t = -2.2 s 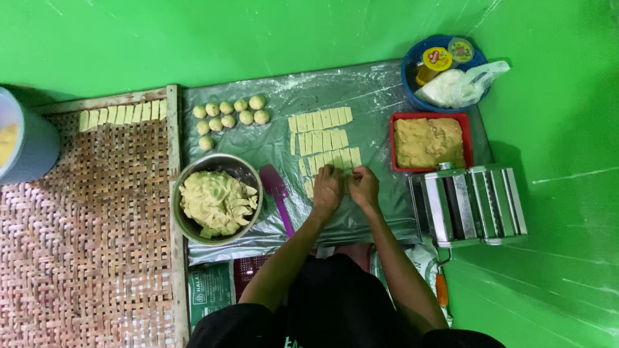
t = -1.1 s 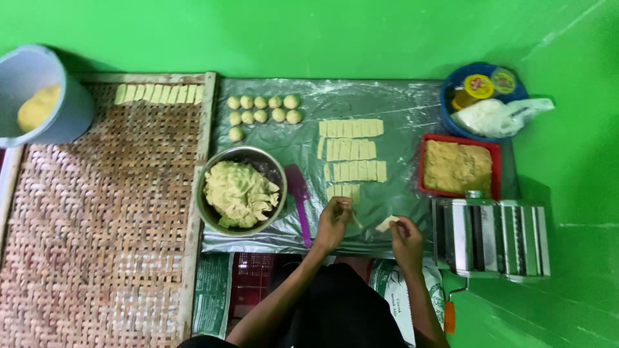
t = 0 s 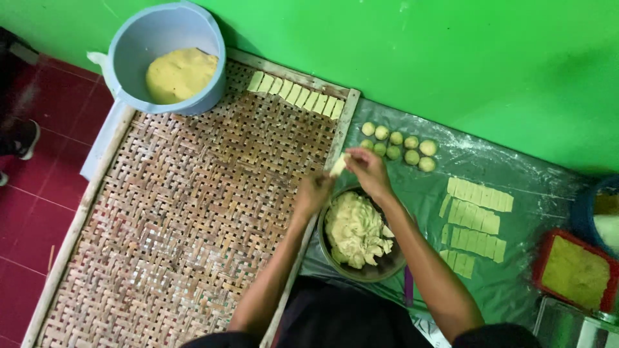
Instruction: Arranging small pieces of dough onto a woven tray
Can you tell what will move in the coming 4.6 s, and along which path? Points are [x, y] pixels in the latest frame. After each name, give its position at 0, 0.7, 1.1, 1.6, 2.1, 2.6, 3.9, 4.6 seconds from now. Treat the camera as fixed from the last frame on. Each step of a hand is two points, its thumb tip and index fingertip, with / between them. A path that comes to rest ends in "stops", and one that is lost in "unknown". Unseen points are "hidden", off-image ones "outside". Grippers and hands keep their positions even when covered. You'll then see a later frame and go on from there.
pale dough strip: [339, 165] [330, 138] stops
pale dough strip: hidden hidden hidden [323, 157] [326, 145] [323, 137] stops
left hand: [334, 183]/[334, 185] [328, 149]/[325, 153] [330, 156]/[329, 156] [322, 150]/[319, 144] [317, 149]/[315, 145] [318, 146]/[317, 143] [330, 195]/[333, 190] [421, 269]/[425, 264]
right hand: [344, 159]/[345, 152] [335, 135]/[336, 131] [336, 133]/[338, 128] [331, 155]/[332, 152] [331, 144]/[330, 137] [326, 130]/[326, 124] [389, 176]/[391, 169] [452, 269]/[453, 262]

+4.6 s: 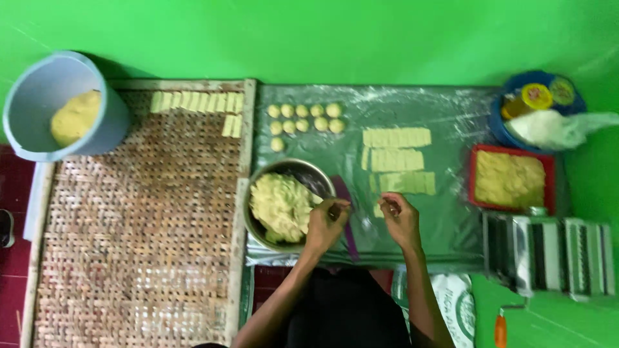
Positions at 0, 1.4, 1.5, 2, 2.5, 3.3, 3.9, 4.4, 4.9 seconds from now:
pale dough strip: hidden hidden hidden [410, 217] [383, 215] [231, 153] [224, 131] stops
pale dough strip: hidden hidden hidden hidden [367, 222] hidden hidden hidden [219, 150]
left hand: [344, 213]/[347, 207] [394, 207]/[390, 202] [393, 207]/[391, 201] [401, 207]/[405, 201] [367, 207]/[371, 204] [232, 163]/[233, 162] [220, 139]/[224, 142] [221, 139]/[224, 141] [213, 146]/[214, 143]
right hand: [381, 203]/[381, 197] [401, 206]/[402, 203] [403, 209]/[405, 206] [414, 222]/[414, 215] [391, 212]/[388, 206] [234, 146]/[233, 142] [229, 126]/[227, 123] [225, 124]/[224, 122] [230, 114]/[229, 112]

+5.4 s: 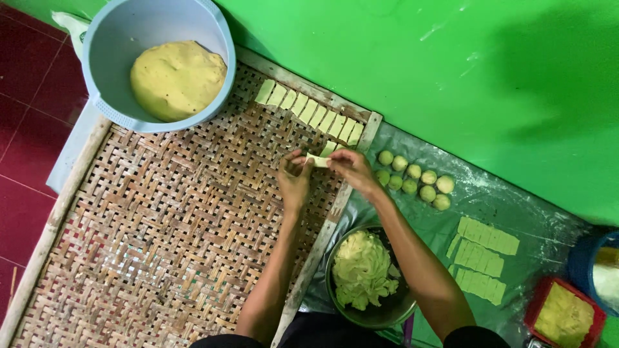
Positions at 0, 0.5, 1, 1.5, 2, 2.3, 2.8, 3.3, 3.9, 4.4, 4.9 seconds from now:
pale dough strip: [318, 160] [317, 148] [317, 147] [317, 147] [330, 148] stops
pale dough strip: hidden hidden hidden hidden [461, 301] [461, 301] [461, 301] [461, 302] [482, 335] [411, 268] [334, 148]
pale dough strip: hidden hidden hidden hidden [470, 307] hidden hidden hidden [448, 312] hidden hidden
left hand: [313, 158]/[301, 151] [313, 157]/[313, 153] [307, 154]/[307, 149] [308, 157]/[307, 152] [338, 207]/[342, 202] [414, 258]/[419, 254] [453, 302]/[455, 291] [450, 298]/[445, 293] [438, 300]/[440, 291] [394, 271]/[389, 263] [326, 161]/[323, 160]
right hand: [327, 163]/[327, 158] [321, 142]/[321, 136] [321, 141]/[322, 137] [326, 140]/[323, 137] [432, 224]/[429, 218] [482, 281]/[478, 275] [452, 299]/[456, 292] [447, 291]/[453, 288] [472, 326]/[473, 321] [417, 265]/[415, 252] [337, 149]/[336, 143]

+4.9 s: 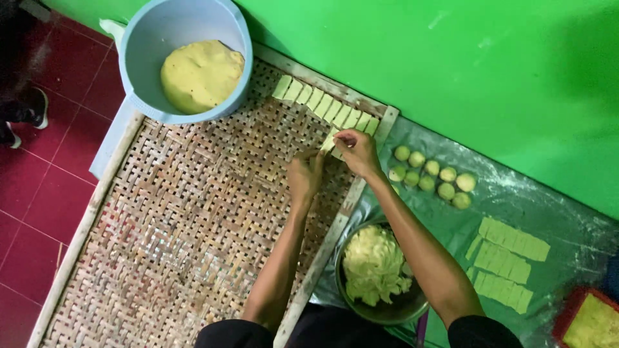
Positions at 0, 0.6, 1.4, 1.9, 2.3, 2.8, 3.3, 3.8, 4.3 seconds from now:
pale dough strip: [330, 141] [318, 134] [319, 139] stops
pale dough strip: hidden hidden [314, 173] [312, 145] [306, 129] [307, 128] [315, 138] stops
left hand: [322, 153]/[320, 153] [318, 145]/[314, 153] [309, 167]/[309, 162] [305, 148]/[301, 142] [301, 139]/[299, 134] [301, 137]/[301, 135] [294, 145]/[296, 142] [336, 245]/[337, 244] [453, 309]/[460, 303]
right hand: [335, 144]/[334, 138] [325, 131]/[326, 127] [331, 153]/[329, 149] [319, 144]/[317, 137] [313, 126]/[310, 118] [311, 123]/[309, 119] [337, 147]/[335, 143] [411, 250]/[409, 242] [479, 305]/[482, 302]

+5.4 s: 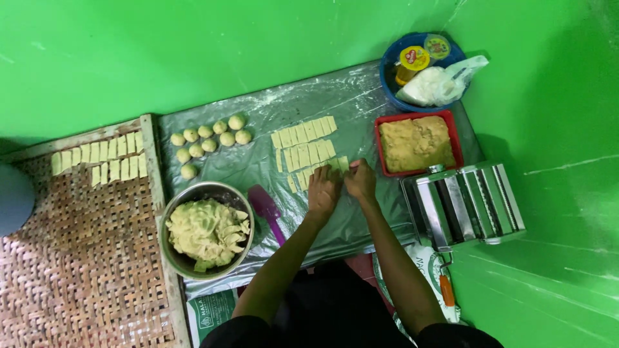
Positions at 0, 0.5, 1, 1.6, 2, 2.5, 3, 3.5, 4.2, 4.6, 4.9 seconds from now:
pale dough strip: [343, 164] [343, 163] [359, 185] [281, 212] [195, 237] [100, 192] [101, 172] [105, 174] [93, 178] stops
pale dough strip: [335, 164] [335, 164] [314, 184] [284, 212] [218, 251] hidden hidden hidden [94, 196] [91, 191] [85, 177]
left hand: [341, 181]/[338, 174] [343, 177]/[340, 171] [334, 162]/[334, 158] [274, 195]/[282, 195] [206, 235]/[211, 237] [106, 202]/[112, 202] [101, 178]/[106, 181] [104, 183]/[107, 183] [69, 196]/[60, 195] [84, 191]/[73, 190] [71, 181]/[60, 178]
right hand: [347, 172]/[352, 167] [349, 167]/[351, 161] [365, 184]/[362, 175] [292, 208]/[286, 196] [191, 237]/[183, 228] [113, 184]/[107, 175] [109, 162]/[100, 157] [110, 166]/[105, 163] [121, 197]/[114, 188] [103, 183]/[106, 183] [105, 169]/[103, 167]

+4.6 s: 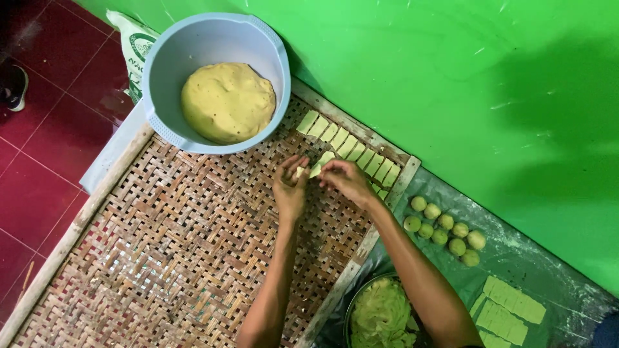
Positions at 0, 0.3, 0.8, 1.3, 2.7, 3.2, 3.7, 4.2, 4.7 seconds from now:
pale dough strip: [307, 172] [310, 153] [311, 153] [311, 153] [315, 160] stops
pale dough strip: [494, 347] [494, 347] [494, 347] [494, 347] [494, 347] [494, 347] [494, 347] [503, 346] outside
left hand: [307, 172]/[296, 157] [307, 154]/[301, 142] [305, 156]/[298, 144] [305, 157]/[298, 148] [383, 313]/[389, 302] outside [479, 346]/[483, 332] [485, 339]/[482, 330] [490, 341]/[493, 334]
right hand: [319, 174]/[319, 172] [321, 153]/[321, 150] [320, 153]/[319, 148] [317, 150]/[318, 145] [446, 320]/[447, 312] outside [481, 334]/[485, 329] [482, 326]/[485, 323] outside/[496, 344]

